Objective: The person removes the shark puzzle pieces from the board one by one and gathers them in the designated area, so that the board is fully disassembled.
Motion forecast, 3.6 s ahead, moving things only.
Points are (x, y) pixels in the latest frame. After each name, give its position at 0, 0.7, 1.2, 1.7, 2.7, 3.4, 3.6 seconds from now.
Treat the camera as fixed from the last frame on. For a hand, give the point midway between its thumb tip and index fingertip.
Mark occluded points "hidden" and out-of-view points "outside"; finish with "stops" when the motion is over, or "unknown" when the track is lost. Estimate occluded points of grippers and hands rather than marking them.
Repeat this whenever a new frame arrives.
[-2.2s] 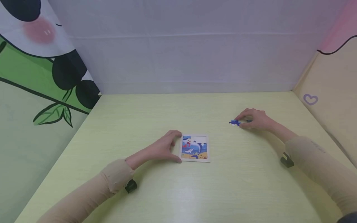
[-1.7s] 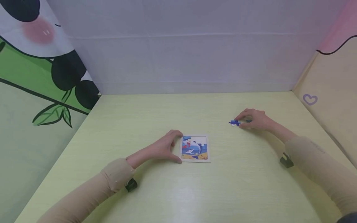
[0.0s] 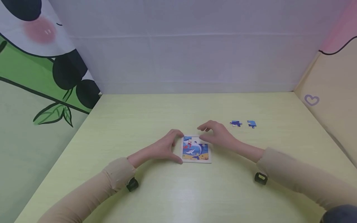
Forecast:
blue and white corner puzzle piece: (187, 140) (187, 140) (187, 140) (188, 140) (190, 135) (206, 124) (209, 123)
right hand: (194, 133) (186, 144) (185, 145) (185, 140) (186, 136) (201, 124) (204, 123)

